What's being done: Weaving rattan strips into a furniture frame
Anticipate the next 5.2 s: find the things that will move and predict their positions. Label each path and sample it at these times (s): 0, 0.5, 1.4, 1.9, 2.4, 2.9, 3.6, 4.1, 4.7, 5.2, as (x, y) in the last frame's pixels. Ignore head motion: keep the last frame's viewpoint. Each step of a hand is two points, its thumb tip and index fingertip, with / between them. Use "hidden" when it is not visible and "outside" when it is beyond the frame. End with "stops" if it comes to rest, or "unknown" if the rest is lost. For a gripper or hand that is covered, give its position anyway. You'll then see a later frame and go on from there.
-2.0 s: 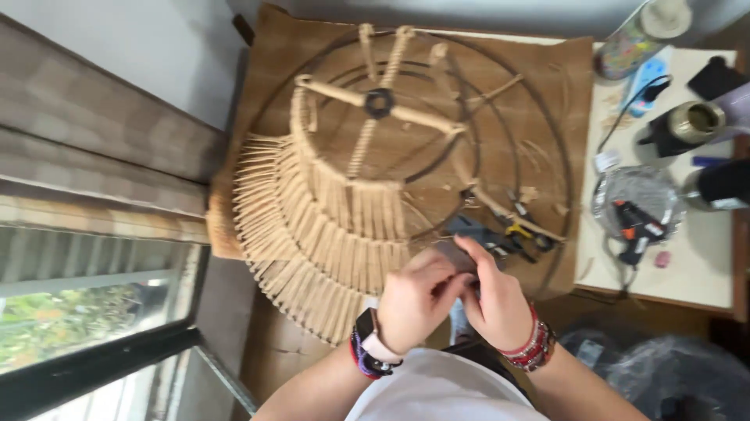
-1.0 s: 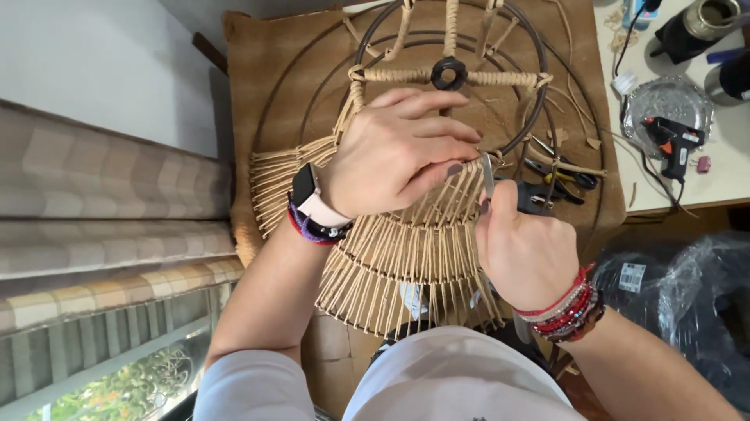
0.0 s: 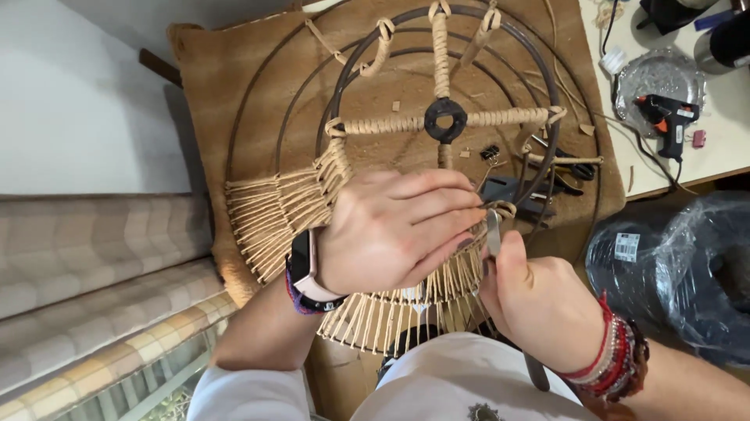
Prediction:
table knife: (495, 240) (485, 238) (484, 241) (508, 265) (562, 200) (532, 127) (523, 120) stops
long rattan strip: hidden hidden hidden hidden hidden hidden (511, 316) (482, 293) (475, 356) (436, 231)
left hand: (472, 230)/(483, 214) (477, 229)/(483, 216) (487, 225)/(492, 208) (498, 309)/(508, 290) (570, 180)/(579, 182) (602, 210)/(601, 189) (467, 278)/(469, 261) (492, 314)/(483, 300) (475, 290)/(467, 271) (419, 202)/(409, 188)
right hand: (491, 279)/(507, 238) (497, 270)/(504, 227) (497, 282)/(502, 235) (521, 283)/(529, 275) (614, 216)/(608, 205) (561, 136)/(554, 129) (487, 225)/(476, 230) (456, 239)/(428, 239) (446, 247)/(425, 244) (396, 201)/(379, 194)

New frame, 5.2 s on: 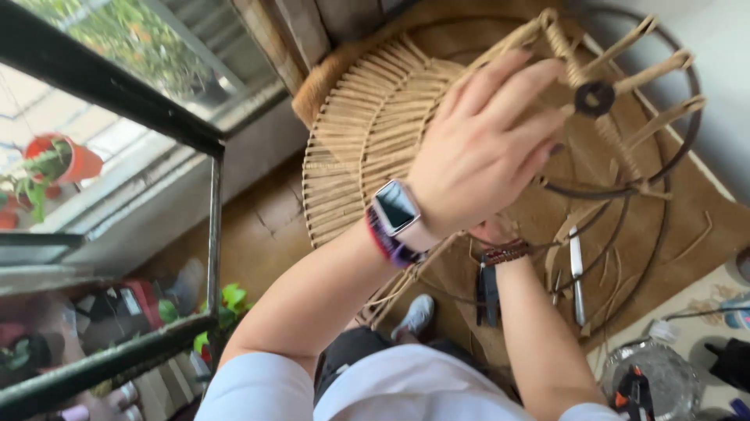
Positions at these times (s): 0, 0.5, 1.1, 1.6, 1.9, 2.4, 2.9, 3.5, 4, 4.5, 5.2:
long rattan strip: (451, 240) (540, 167) (546, 202) (545, 288) (493, 303) (457, 287) (473, 323) (514, 346) (443, 362) (477, 373) (491, 363)
left hand: (543, 152)/(557, 133) (561, 146)/(553, 142) (577, 173)/(568, 197) (489, 344)/(475, 342) (443, 326)/(433, 320) (446, 297)/(447, 317) (436, 305)/(437, 308) (435, 295)/(442, 265) (423, 270)/(468, 262) (448, 262)/(489, 249) (469, 259)/(489, 242)
right hand: (466, 191)/(467, 173) (449, 173)/(449, 155) (474, 256)/(471, 235) (518, 272)/(500, 266) (513, 285)/(483, 291) (401, 354)/(403, 354) (415, 360)/(416, 359) (460, 403)/(482, 337) (455, 398)/(488, 391) (528, 228)/(519, 227) (511, 226)/(507, 223)

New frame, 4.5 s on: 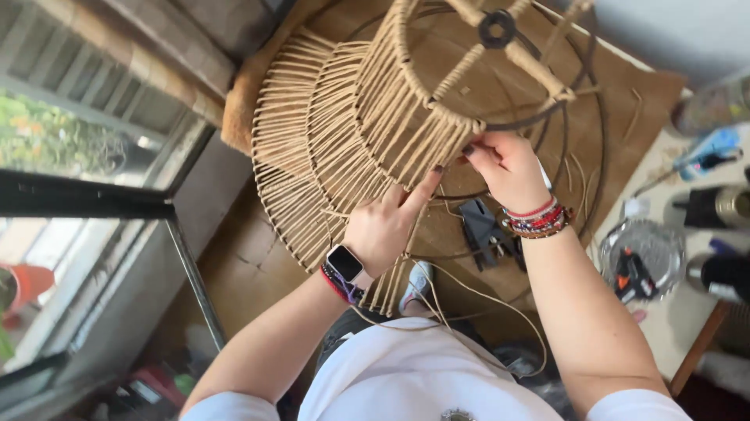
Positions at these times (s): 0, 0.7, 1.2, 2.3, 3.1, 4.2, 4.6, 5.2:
long rattan strip: (469, 287) (481, 275) (456, 290) (483, 187) (475, 226) (475, 244) (465, 236) (468, 200)
left hand: (406, 203)/(435, 175) (425, 193)/(436, 171) (465, 129)/(468, 109) (520, 259)/(506, 254) (468, 273)/(473, 292) (429, 296)/(417, 299) (502, 293)/(506, 289) (510, 203)/(524, 171)
right hand: (464, 145)/(457, 147) (453, 151)/(448, 150) (469, 100)/(455, 91) (479, 147)/(461, 166) (451, 316)/(456, 318) (480, 314)/(484, 324) (492, 299)/(485, 299) (527, 241)/(541, 224)

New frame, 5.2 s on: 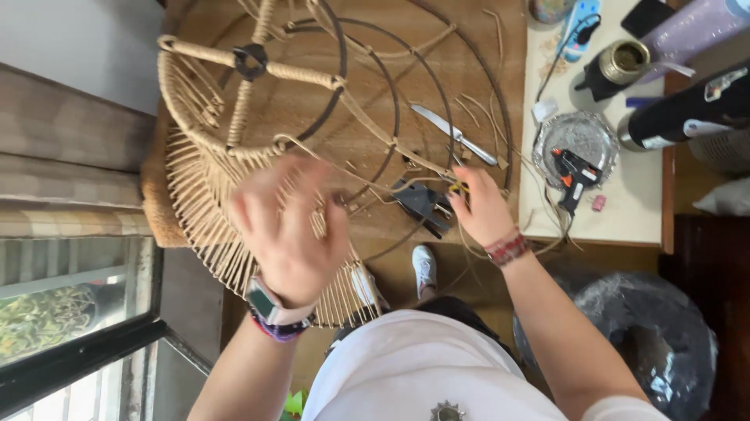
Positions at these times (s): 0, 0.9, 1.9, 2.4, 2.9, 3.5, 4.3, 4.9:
partly woven wire lampshade frame: (322, 146) (341, 112) (316, 104) (267, 102) (292, 103) (325, 113) stops
long rattan strip: (381, 187) (383, 128) (370, 140) (281, 157) (285, 150) (303, 195) (319, 179) (330, 179)
left hand: (336, 197)/(330, 164) (324, 85)/(315, 99) (219, 130)/(251, 111) (287, 117)/(313, 116) (281, 156)/(293, 174) (311, 204)/(310, 210) (317, 182)/(330, 188) (336, 181)/(352, 190)
right hand: (451, 195)/(454, 174) (431, 153)/(425, 156) (385, 199)/(396, 178) (323, 243)/(327, 237) (322, 122)/(315, 85) (303, 169)/(297, 158) (313, 177)/(322, 168) (324, 178)/(331, 175)

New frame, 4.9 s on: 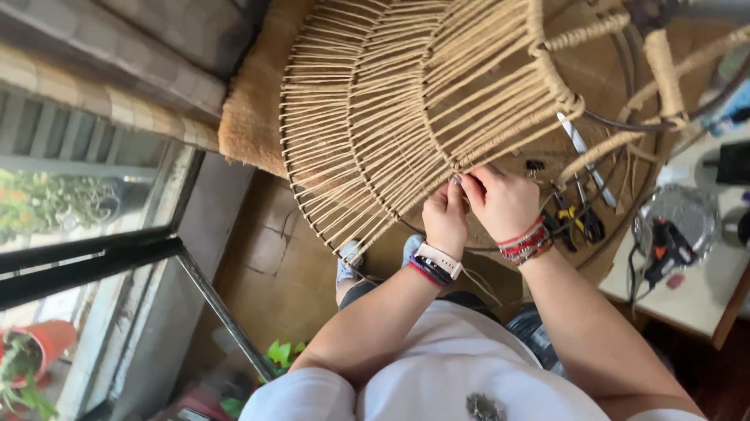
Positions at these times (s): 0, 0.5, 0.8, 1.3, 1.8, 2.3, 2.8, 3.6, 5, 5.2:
long rattan strip: (459, 178) (478, 173) (461, 186) (422, 229) (416, 245) (407, 249) (405, 253) (400, 224) (412, 267) (391, 263)
left hand: (458, 179)/(469, 194) (498, 158)/(504, 164) (464, 190)/(481, 182) (426, 207)/(420, 236) (415, 235)/(414, 240) (416, 234)/(421, 257) (398, 239)/(397, 237) (402, 223)/(404, 226) (373, 259)/(377, 265) (373, 268)/(369, 290)
right hand: (464, 178)/(471, 178) (487, 150)/(489, 155) (514, 210)/(502, 203) (436, 289)/(424, 289) (426, 284)/(420, 286) (426, 291)/(421, 292) (421, 303)/(415, 306) (450, 246)/(440, 244) (410, 325)/(407, 319) (382, 331)/(381, 332)

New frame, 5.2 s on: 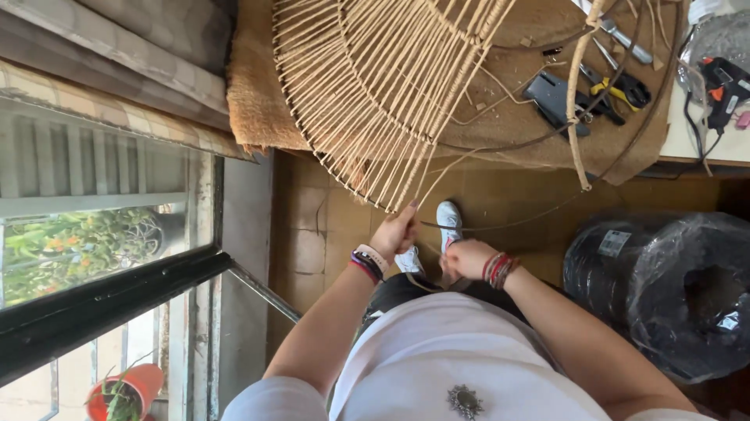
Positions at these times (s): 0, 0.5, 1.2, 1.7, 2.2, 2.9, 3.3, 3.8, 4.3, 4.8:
long rattan strip: (434, 193) (429, 201) (432, 201) (403, 224) (405, 259) (409, 193) (432, 246) (400, 239) (420, 252) (397, 229)
left hand: (418, 203)/(420, 227) (424, 220)/(420, 234) (408, 220)/(406, 213) (402, 226)/(399, 230) (403, 221)/(405, 219) (401, 206)/(394, 198) (401, 224)/(408, 222) (412, 250)/(402, 256) (411, 255)/(396, 257) (402, 245)/(396, 251)
right hand: (447, 259)/(445, 262) (442, 252)/(436, 245) (465, 201)/(450, 199) (444, 260)/(427, 245) (443, 229)/(429, 217) (410, 192)/(410, 194) (434, 255)/(427, 256) (414, 256)/(405, 238) (428, 242)/(418, 231) (420, 250)/(405, 236)

